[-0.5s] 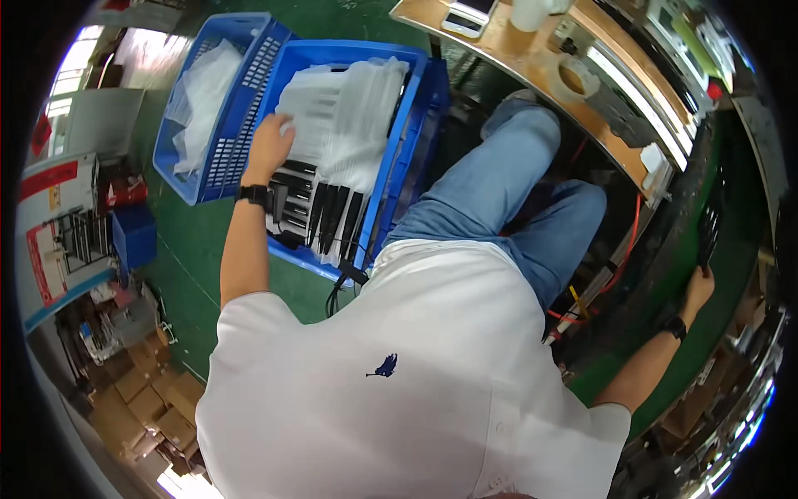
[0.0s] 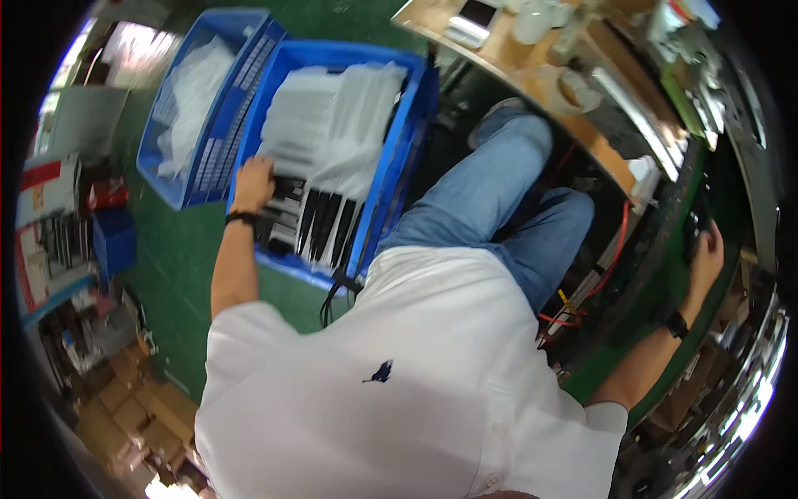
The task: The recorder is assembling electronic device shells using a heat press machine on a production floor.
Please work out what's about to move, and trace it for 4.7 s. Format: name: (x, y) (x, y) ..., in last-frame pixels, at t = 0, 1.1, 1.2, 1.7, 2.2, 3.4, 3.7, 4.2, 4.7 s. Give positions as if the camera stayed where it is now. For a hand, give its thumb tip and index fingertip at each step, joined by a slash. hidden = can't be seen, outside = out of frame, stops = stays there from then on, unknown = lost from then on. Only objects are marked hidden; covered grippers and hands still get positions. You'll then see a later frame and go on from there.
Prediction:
long glossy black plastic shell: hidden (695, 271) (685, 280) (700, 243) hidden hidden hidden hidden hidden
long glossy black plastic shell: (284, 182) (667, 92) (651, 71) hidden hidden (695, 282) (699, 254) hidden hidden
long glossy black plastic shell: hidden hidden hidden (282, 188) (282, 195) hidden hidden hidden (630, 65)
left hand: (267, 181)/(269, 173) (637, 95)/(657, 70) (568, 59)/(593, 31) (260, 198)/(266, 184) (266, 196)/(268, 190) (535, 40)/(545, 14) (293, 154)/(288, 152) (308, 222)/(297, 221) (300, 216)/(295, 214)
right hand: (703, 234)/(709, 221) (693, 290)/(693, 295) (683, 294)/(682, 301) (695, 270)/(705, 267) (706, 215)/(712, 201) (688, 296)/(685, 304) (695, 271)/(700, 273) (712, 220)/(717, 210) (669, 119)/(677, 106)

